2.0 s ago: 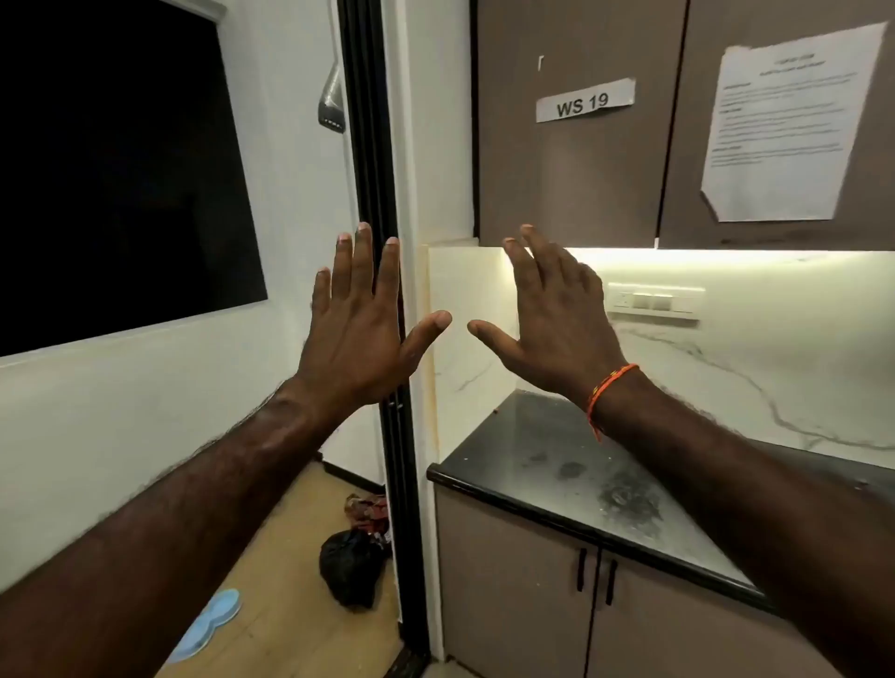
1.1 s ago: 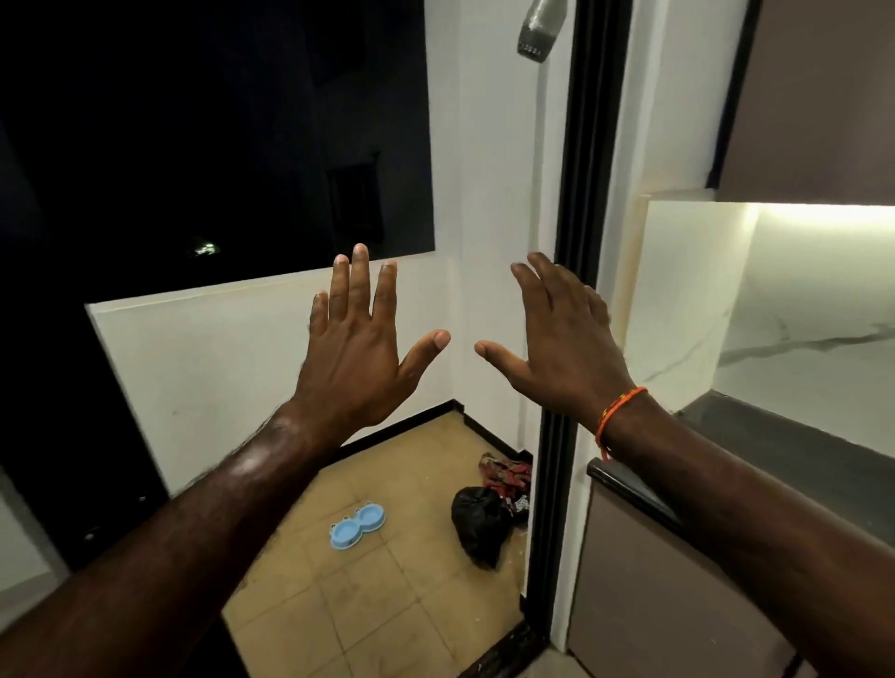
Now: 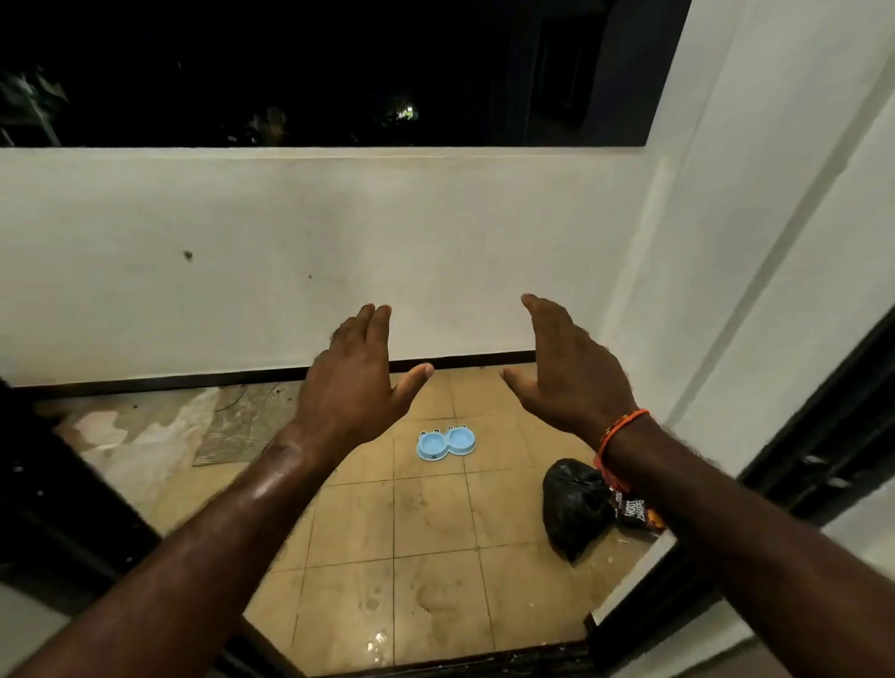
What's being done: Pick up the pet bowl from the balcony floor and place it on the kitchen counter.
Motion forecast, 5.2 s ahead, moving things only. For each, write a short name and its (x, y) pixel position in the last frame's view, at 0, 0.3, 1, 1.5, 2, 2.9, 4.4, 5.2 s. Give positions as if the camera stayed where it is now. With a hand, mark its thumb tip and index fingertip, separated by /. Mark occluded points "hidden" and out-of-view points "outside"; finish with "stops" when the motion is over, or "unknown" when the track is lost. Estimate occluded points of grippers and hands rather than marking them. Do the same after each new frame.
light blue double pet bowl: (446, 443) (446, 443) (446, 443) (446, 443) (444, 441) (480, 312) (680, 227) (604, 370)
left hand: (428, 361)/(381, 301) (419, 326)/(384, 287) (438, 324)/(410, 308) (433, 398)/(416, 383) (436, 453)/(417, 433) (464, 316)/(461, 296) (716, 205)/(708, 213) (732, 356)/(736, 362)
right hand: (505, 367)/(530, 294) (475, 338)/(492, 287) (467, 339)/(474, 315) (452, 409)/(457, 385) (455, 446)/(460, 420) (489, 325)/(507, 298) (722, 246)/(736, 254) (527, 391)/(552, 420)

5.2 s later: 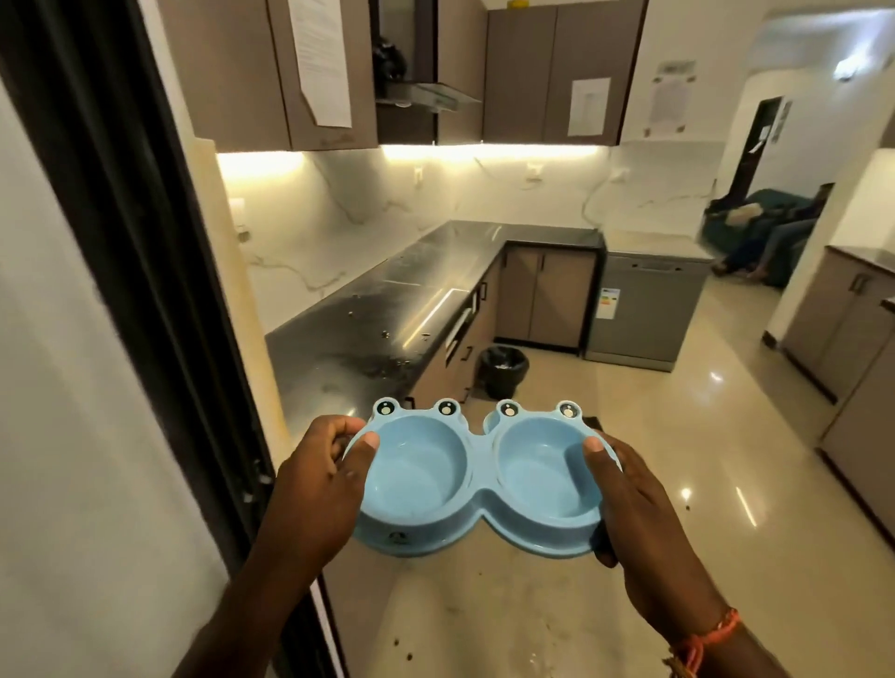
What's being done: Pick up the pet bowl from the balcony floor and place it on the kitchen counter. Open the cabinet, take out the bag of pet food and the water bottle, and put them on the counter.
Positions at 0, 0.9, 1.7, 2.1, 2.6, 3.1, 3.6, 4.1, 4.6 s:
light blue double pet bowl: (481, 472) (501, 332) (441, 266) (412, 274) (391, 320) (391, 329) (399, 287) hidden hidden
brown cabinet door with instruction sheet: (327, 73) (327, 73) (327, 73) (327, 73) (327, 73) (327, 73) (327, 73) (360, 68) (363, 55)
left hand: (370, 432)/(369, 432) (444, 319)/(445, 321) (395, 283)/(396, 282) (368, 297)/(365, 299) (362, 350)/(355, 350) (359, 352)/(353, 364) (338, 225)/(310, 215) (299, 155)/(297, 94) (325, 151)/(313, 100)
right hand: (590, 435)/(569, 431) (551, 319)/(546, 319) (459, 268)/(454, 266) (416, 280)/(415, 280) (395, 322)/(388, 321) (387, 332)/(383, 331) (352, 233)/(347, 208) (313, 156)/(316, 103) (327, 139)/(322, 101)

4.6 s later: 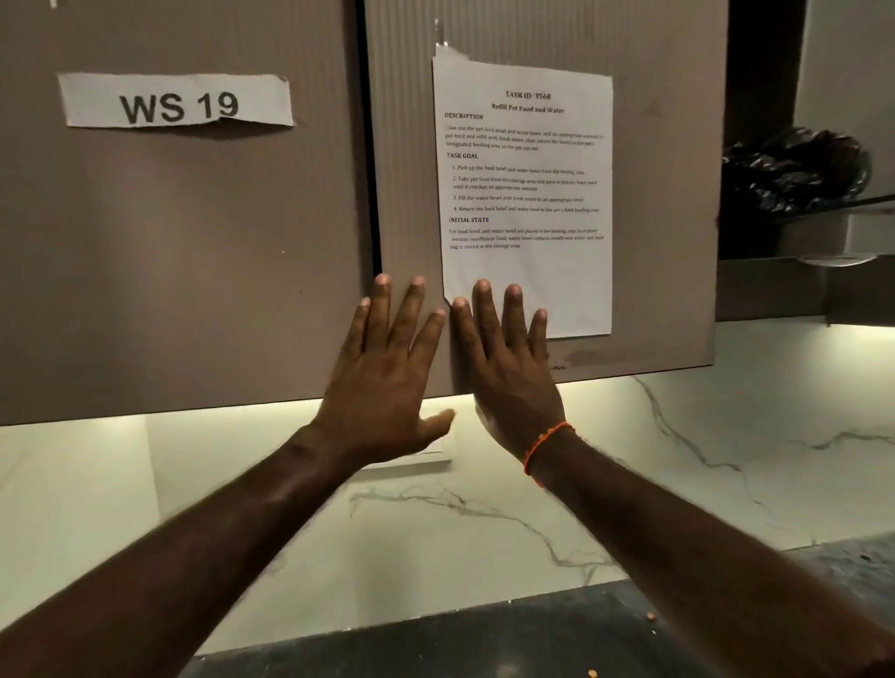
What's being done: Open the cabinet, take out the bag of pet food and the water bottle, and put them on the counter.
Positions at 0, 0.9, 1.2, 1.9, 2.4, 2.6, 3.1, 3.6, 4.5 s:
brown cabinet door with instruction sheet: (545, 189) outside outside outside (748, 208) stops
brown cabinet door labelled WS 19: (182, 207) (182, 207) (182, 207) (182, 207) (182, 207) (182, 207) (182, 207) (174, 161) outside
left hand: (448, 398)/(432, 305) outside outside outside (876, 366)/(873, 196) (597, 337)/(558, 222) (366, 359)/(273, 254) (311, 332)/(266, 259) outside
right hand: (489, 367)/(467, 301) outside outside outside (889, 297)/outside (610, 333)/(695, 242) (346, 323)/(407, 251) (330, 305)/(360, 273) outside

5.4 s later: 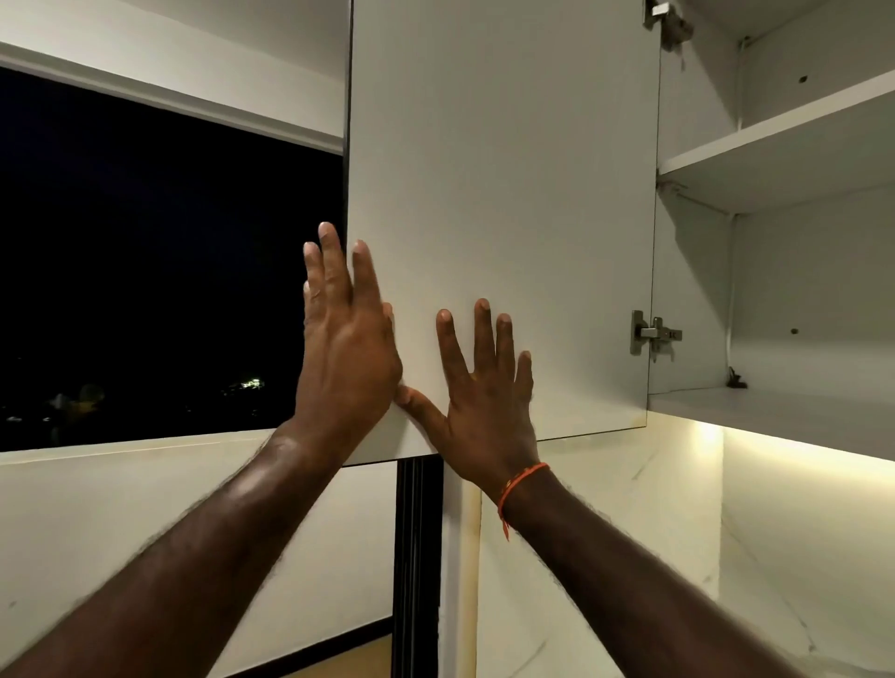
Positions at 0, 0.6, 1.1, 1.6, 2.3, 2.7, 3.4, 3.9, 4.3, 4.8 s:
brown cabinet door labelled WS 19: (501, 224) (658, 269) stops
left hand: (381, 309)/(352, 238) (499, 325)/(473, 257) (888, 337)/(762, 246) outside unknown
right hand: (403, 389)/(453, 312) (477, 400)/(503, 323) (884, 405)/outside unknown

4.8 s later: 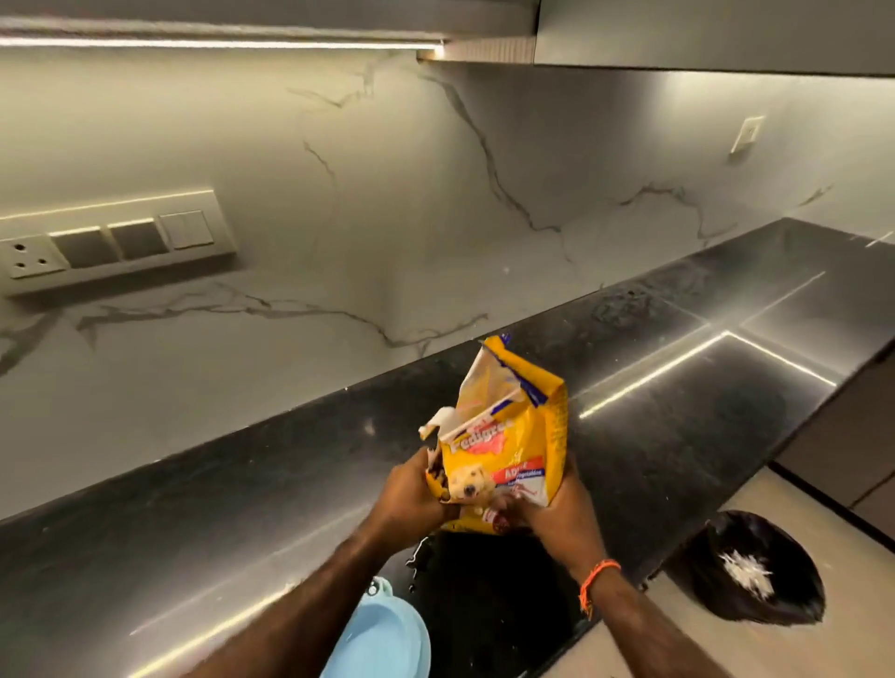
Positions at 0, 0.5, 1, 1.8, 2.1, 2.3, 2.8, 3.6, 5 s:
yellow pet food bag: (499, 450) (499, 469) stops
left hand: (474, 516)/(459, 465) (482, 536)/(456, 442) (424, 371)/(343, 235) outside outside outside outside unknown
right hand: (498, 501)/(528, 459) (489, 529)/(532, 469) (433, 353)/(506, 257) outside outside outside outside unknown

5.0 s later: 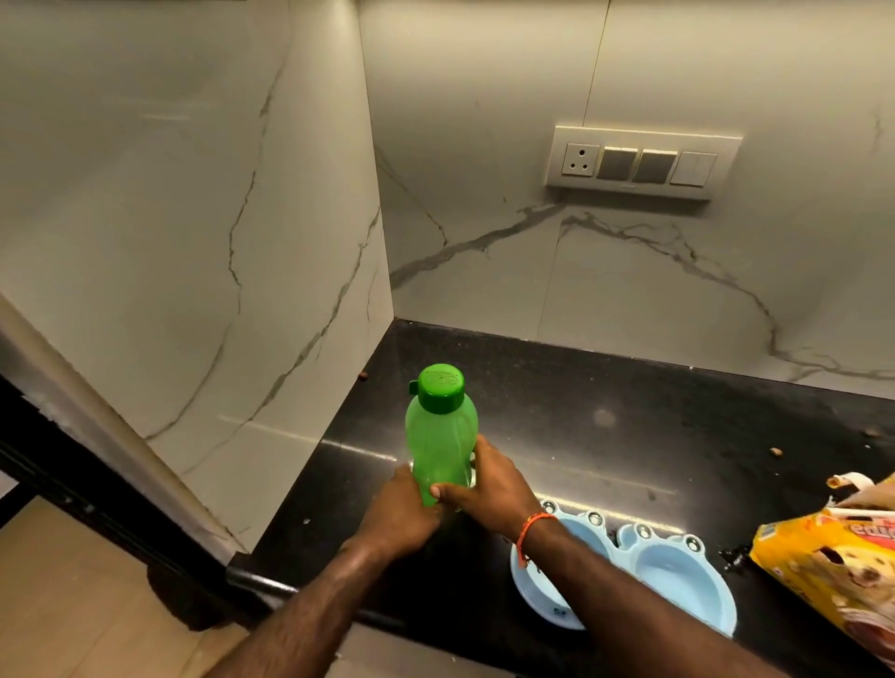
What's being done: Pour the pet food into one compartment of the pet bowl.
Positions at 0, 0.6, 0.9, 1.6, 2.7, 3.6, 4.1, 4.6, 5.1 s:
yellow pet food bag: (836, 566) (836, 566) (836, 566) (850, 574) (855, 579) (869, 586) (872, 576) outside outside
handful of brown kibble: hidden hidden hidden hidden hidden (878, 530) outside (852, 528) hidden
left hand: (455, 500)/(434, 476) (574, 487)/(533, 467) (675, 491)/(633, 459) (868, 488)/(820, 461) (797, 509)/(804, 531) (816, 515)/(808, 533) (845, 496)/(841, 508) (769, 489)/(759, 500) (658, 517)/(659, 534)
right hand: (430, 490)/(458, 441) (534, 432)/(574, 380) (680, 439)/(728, 393) outside (845, 535)/outside (862, 543)/(854, 522) (881, 502)/(892, 499) (818, 508)/(821, 497) (660, 576)/(652, 565)

